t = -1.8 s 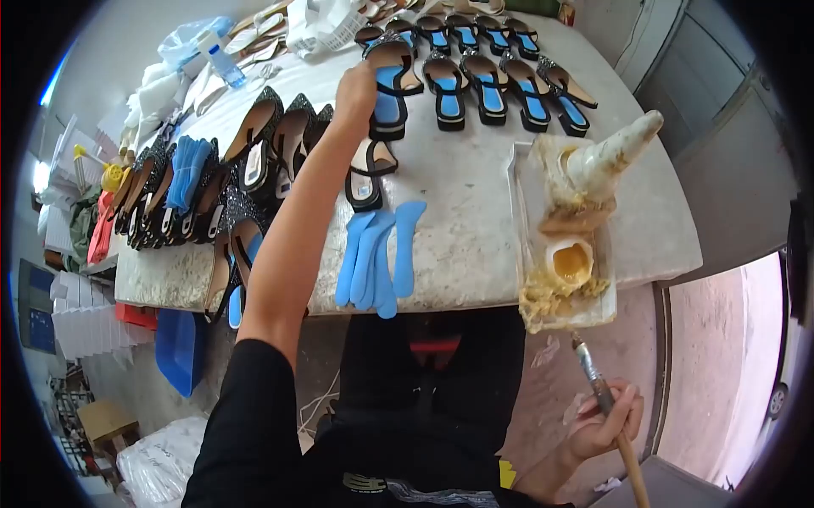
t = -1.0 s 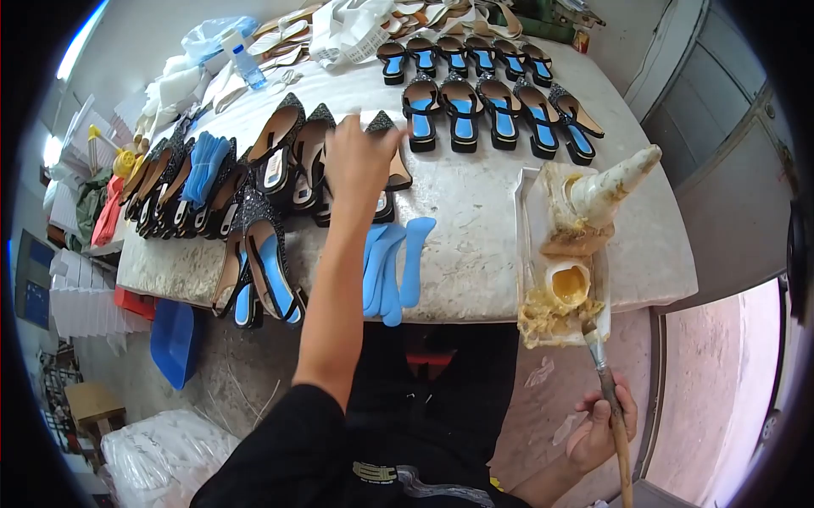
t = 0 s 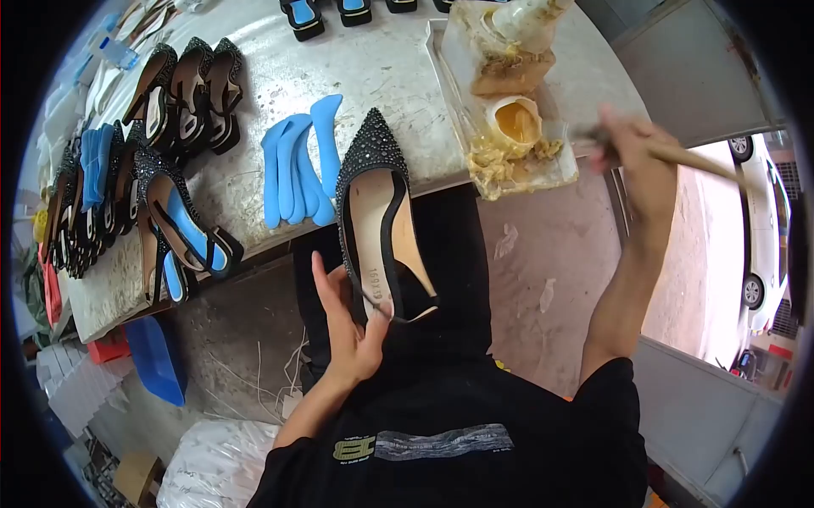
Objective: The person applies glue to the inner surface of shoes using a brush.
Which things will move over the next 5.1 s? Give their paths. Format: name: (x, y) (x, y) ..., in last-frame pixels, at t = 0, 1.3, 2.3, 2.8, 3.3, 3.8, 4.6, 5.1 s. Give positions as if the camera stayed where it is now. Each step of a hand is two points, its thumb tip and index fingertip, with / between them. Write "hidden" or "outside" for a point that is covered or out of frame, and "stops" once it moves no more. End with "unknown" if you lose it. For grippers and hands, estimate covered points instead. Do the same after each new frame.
wooden-handled glue brush: (661, 151) (427, 201) (382, 317) (443, 191) (413, 267) (418, 323) (365, 203) (509, 50)
black rhinestone slingback shoe: (378, 216) (379, 244) (379, 246) (378, 248) (373, 235) (379, 237) (348, 245) (236, 255)
left hand: (388, 303)/(324, 253) (330, 277)/(341, 218) unknown
right hand: (614, 112)/(606, 130) (406, 174)/(400, 188) (372, 302)/(380, 300) (441, 216)/(427, 197) (386, 217)/(384, 214) (419, 307)/(412, 308) (331, 193)/(351, 203) (519, 9)/outside

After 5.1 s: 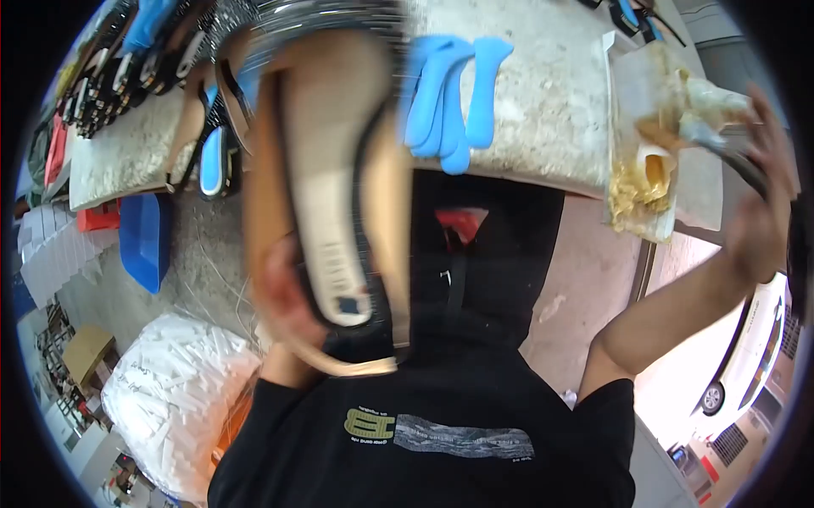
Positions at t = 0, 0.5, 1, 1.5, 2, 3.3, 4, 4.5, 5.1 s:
wooden-handled glue brush: (738, 163) (650, 158) (552, 164) (485, 169) (480, 165) (543, 199) (731, 291) (603, 227) (569, 247)
black rhinestone slingback shoe: (328, 165) (485, 208) (496, 196) (492, 208) (488, 204) (499, 186) (512, 187) (499, 192) (487, 204)
blue foam insole pad: (485, 91) (507, 43) (490, 224) (478, 233) (471, 225) (468, 217) (485, 214) (477, 209) (463, 225)
left hand: (265, 239)/(340, 216) (438, 255)/(429, 187) (453, 231)/(473, 228) (451, 249)/(471, 239) (457, 275)/(466, 249) (469, 260)/(475, 248) (433, 191)/(496, 186) (432, 186)/(474, 162) (423, 156)/(484, 155)
right hand: (763, 152)/(756, 116) (532, 27)/(542, 23) (509, 227)/(512, 211) (514, 200)/(500, 184) (511, 197)/(499, 179) (566, 241)/(563, 207) (738, 275)/(727, 265) (569, 165)/(563, 173) (549, 250)/(538, 236)

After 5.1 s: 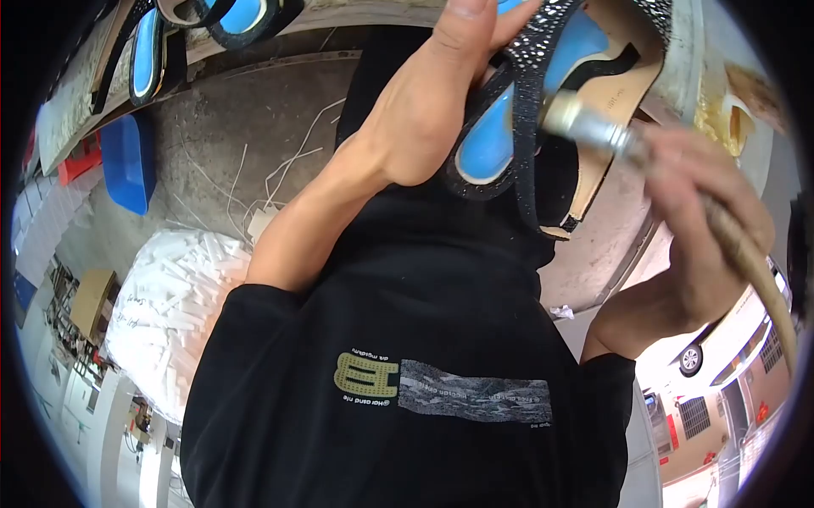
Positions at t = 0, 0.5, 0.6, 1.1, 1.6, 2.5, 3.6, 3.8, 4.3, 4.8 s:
wooden-handled glue brush: (693, 197) (760, 330) (753, 334) (709, 313) (758, 269) hidden (759, 189) (727, 159) (730, 169) (739, 163)
black rhinestone slingback shoe: (560, 83) (670, 27) hidden hidden hidden hidden hidden hidden hidden hidden
blue foam insole pad: (515, 108) (564, 65) hidden hidden hidden hidden hidden hidden hidden hidden
white tray with glue dispenser: (731, 108) (731, 108) (731, 108) (731, 108) (731, 108) (688, 19) outside stops
left hand: outside/(549, 20) (706, 182)/outside unknown
right hand: (660, 186)/(651, 160) (782, 322)/(773, 294) (772, 327)/(763, 318) (725, 297)/(717, 293) (762, 256)/(764, 235) unknown

